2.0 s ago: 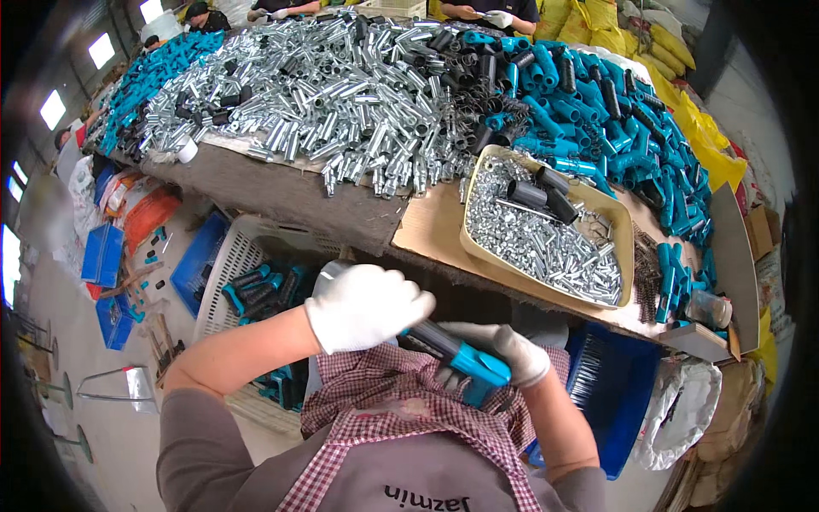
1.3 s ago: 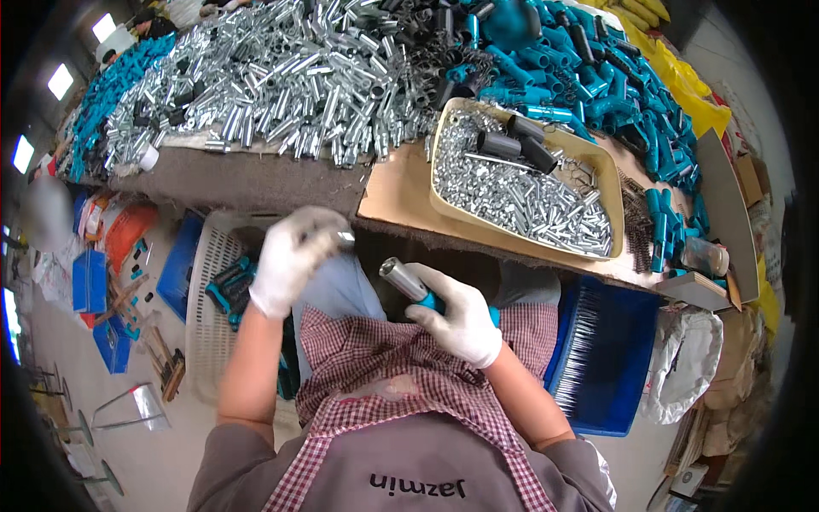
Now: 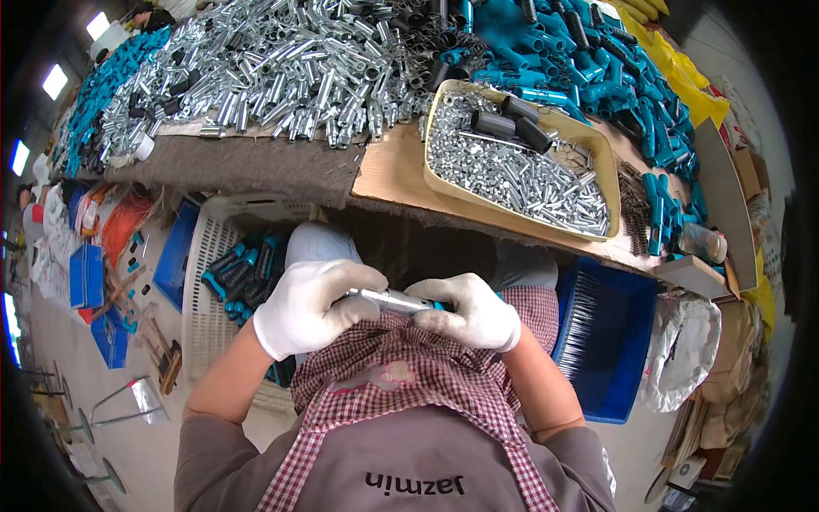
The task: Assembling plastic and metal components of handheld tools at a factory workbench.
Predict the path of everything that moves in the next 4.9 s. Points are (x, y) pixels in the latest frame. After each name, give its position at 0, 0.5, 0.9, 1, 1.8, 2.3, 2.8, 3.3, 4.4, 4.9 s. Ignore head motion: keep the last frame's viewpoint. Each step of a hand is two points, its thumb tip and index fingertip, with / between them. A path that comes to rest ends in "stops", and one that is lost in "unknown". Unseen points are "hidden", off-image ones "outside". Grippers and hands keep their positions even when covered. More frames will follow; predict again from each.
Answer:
teal and black pistol-grip tool: (445, 307) (464, 294) (454, 304) (453, 305) (454, 304) (455, 294) (395, 292) (412, 305) hidden (232, 225)
silver metal nozzle: (367, 296) (360, 270) (362, 281) (365, 283) (371, 284) (455, 254) hidden hidden hidden hidden
left hand: (378, 314)/(373, 285) (362, 270)/(362, 270) (362, 298)/(368, 272) (365, 304)/(374, 273) (370, 303)/(371, 273) (370, 316)/(364, 247) (390, 307)/(402, 265) (409, 313)/(404, 287) (425, 294)/(421, 286) (215, 258)/(200, 237)
right hand: (414, 323)/(406, 300) (405, 301)/(412, 273) (412, 319)/(410, 287) (412, 315)/(411, 283) (412, 316)/(413, 281) (440, 302)/(438, 276) (426, 271)/(429, 256) (400, 271)/(401, 258) (423, 262)/(428, 252) (483, 276)/(471, 268)

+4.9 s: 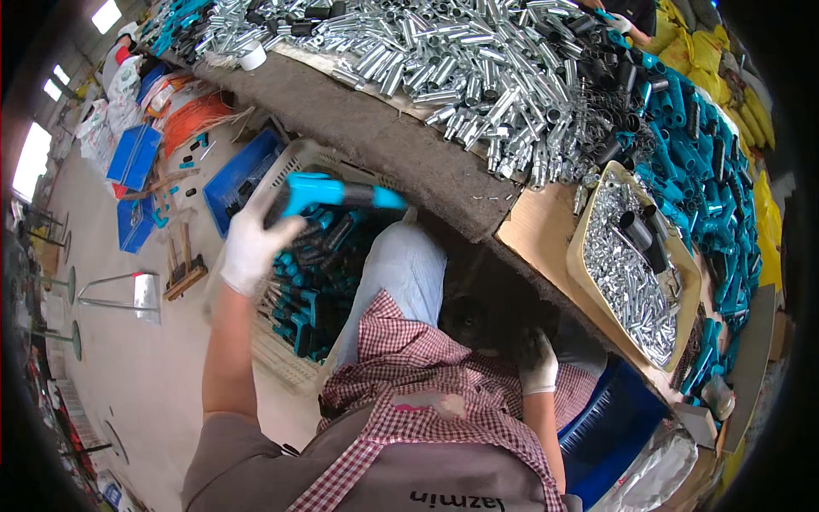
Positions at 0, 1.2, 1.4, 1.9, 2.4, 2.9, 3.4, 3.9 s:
short silver metal sleeve: hidden hidden hidden hidden (527, 176) (543, 191) hidden hidden
slotted metal barrel mechanism: hidden hidden hidden hidden hidden (664, 283) (522, 324) (504, 331)
left hand: (303, 223)/(292, 190) (491, 175)/(492, 150) (514, 148)/(508, 118) (517, 144)/(513, 114) (513, 184)/(526, 165) (543, 182)/(544, 161) (503, 333)/(517, 309) (503, 361)/(506, 334)
right hand: (538, 339)/(531, 327) (593, 277)/(602, 262) (583, 278)/(595, 266) (562, 168)/(558, 162) (562, 133)/(568, 128) (647, 307)/(637, 275) (506, 341)/(529, 327) (668, 282)/(680, 290)

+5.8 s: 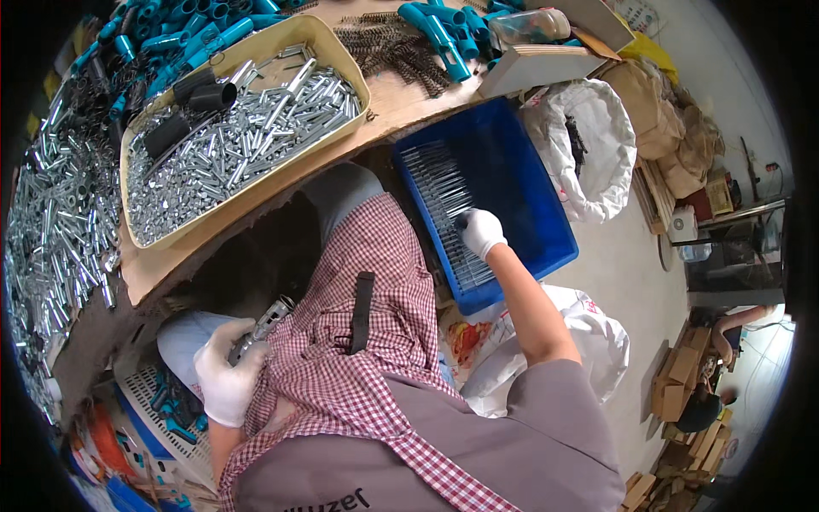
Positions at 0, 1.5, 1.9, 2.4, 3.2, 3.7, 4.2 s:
slotted metal barrel mechanism: (262, 328) (259, 321) (246, 305) (207, 348) (236, 380) (243, 372) (246, 370)
thin metal rod: hidden hidden (283, 298) (254, 345) (263, 330) (272, 321) (270, 330)
left hand: (262, 349)/(248, 328) (260, 340)/(248, 323) (261, 336)/(234, 307) (212, 374)/(202, 354) (246, 392)/(229, 374) (252, 387)/(236, 367) (256, 387)/(237, 368)
right hand: (465, 227)/(459, 224) (431, 156)/(432, 150) (297, 291)/(290, 274) (259, 352)/(254, 340) (272, 334)/(268, 321) (284, 328)/(276, 314) (275, 343)/(269, 326)

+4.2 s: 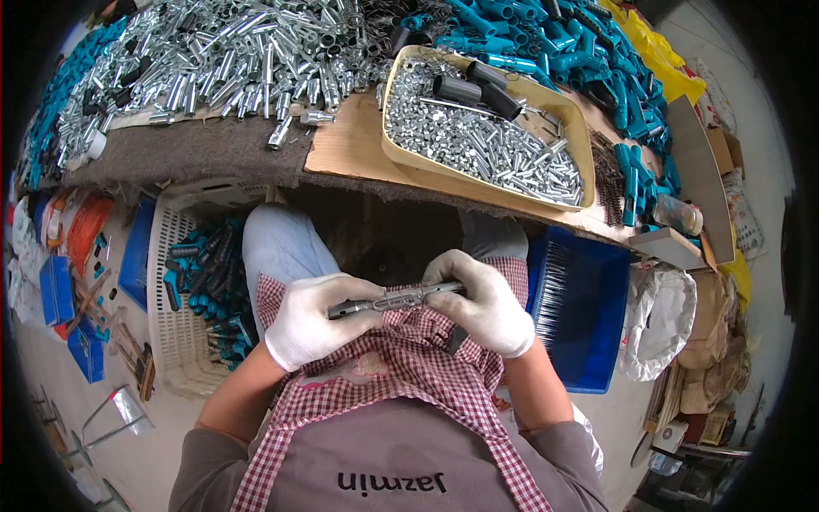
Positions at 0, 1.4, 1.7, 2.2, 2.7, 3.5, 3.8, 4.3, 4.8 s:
slotted metal barrel mechanism: (381, 302) (369, 281) (374, 280) (370, 294) (366, 301) (408, 291) (421, 288) (406, 282) (381, 290)
teal plastic tube housing: hidden (631, 186) (646, 166) (459, 279) (421, 296) (396, 317) (421, 289) (406, 284) (381, 290)
left hand: (374, 321)/(374, 295) (355, 297)/(355, 279) (367, 298)/(360, 274) (360, 311)/(357, 284) (386, 322)/(380, 278) (401, 339)/(409, 289) (408, 323)/(412, 273) (389, 319)/(388, 272) (367, 318)/(364, 284)
right hand: (433, 301)/(433, 286) (625, 198)/(636, 197) (642, 178)/(655, 167) (482, 284)/(465, 253) (443, 309)/(428, 270) (411, 310)/(396, 279) (443, 256)/(436, 235) (532, 175)/(530, 168) (425, 286)/(420, 276)

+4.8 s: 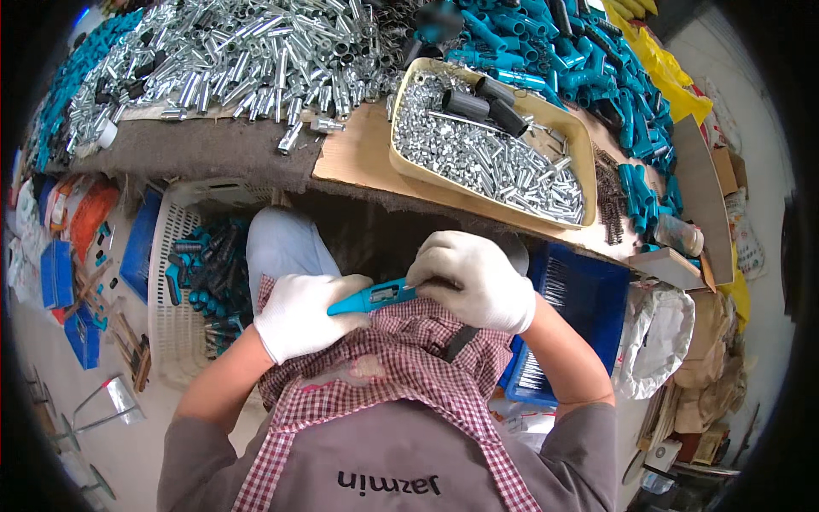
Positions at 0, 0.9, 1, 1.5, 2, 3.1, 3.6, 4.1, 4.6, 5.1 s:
slotted metal barrel mechanism: (381, 296) (391, 286) (392, 285) (397, 279) (383, 274) hidden hidden hidden (360, 314) (352, 315)
teal plastic tube housing: (381, 296) (388, 306) (390, 296) (397, 277) (383, 273) (375, 271) (384, 268) (388, 226) (406, 235) (381, 235)
black grip sleeve: (507, 119) (507, 119) (507, 119) (507, 119) (507, 119) (507, 119) (507, 119) (507, 119) (507, 119) (532, 116)
left hand: (365, 322)/(365, 288) (380, 331)/(385, 296) (378, 326)/(385, 291) (371, 306)/(378, 263) (362, 304)/(363, 258) (367, 302)/(362, 231) (360, 298)/(366, 259) (367, 275)/(370, 227) (384, 276)/(394, 237) (359, 253)/(372, 230)
right hand: (424, 294)/(420, 284) (390, 320)/(393, 303) (390, 316)/(398, 293) (442, 140)/(454, 136) (464, 137)/(463, 128) (398, 273)/(389, 251) (462, 151)/(465, 146) (388, 253)/(401, 244) (394, 251)/(397, 217) (529, 128)/(539, 112)

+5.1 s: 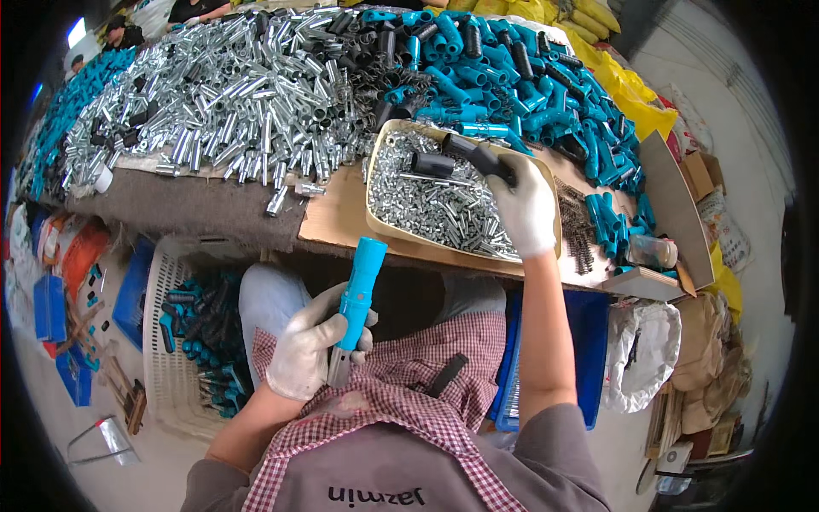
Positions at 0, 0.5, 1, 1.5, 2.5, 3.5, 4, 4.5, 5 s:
slotted metal barrel mechanism: (340, 364) (355, 377) hidden hidden hidden hidden hidden hidden hidden
teal plastic tube housing: (361, 292) (406, 320) (379, 337) (392, 344) (369, 316) (356, 301) (354, 314) (366, 339) (365, 348)
black grip sleeve: (493, 166) (450, 265) (392, 328) (407, 341) (380, 310) (367, 291) (364, 304) (374, 334) (375, 344)
dark coil spring: hidden hidden hidden (585, 257) (429, 295) (393, 275) (395, 287) (421, 314) hidden
teal pistol-grip handle: hidden hidden hidden hidden hidden (538, 95) (536, 107) (499, 203) (469, 321)
black ribbed handle cover: hidden hidden hidden hidden hidden hidden hidden (494, 145) (490, 169)
left hand: (342, 309)/(353, 287) (389, 349)/(399, 323) (387, 361)/(379, 305) (414, 372)/(390, 315) (393, 346)/(372, 296) (378, 326)/(351, 282) (373, 340)/(353, 290) (379, 370)/(363, 308) (380, 373)/(368, 318)
right hand: (490, 178)/(499, 161) (490, 263)/(438, 225) (392, 337)/(394, 288) (587, 255)/(592, 245) (458, 299)/(449, 287) (527, 98)/(555, 101) (532, 121)/(546, 112) (519, 230)/(508, 199) (517, 280)/(451, 274)

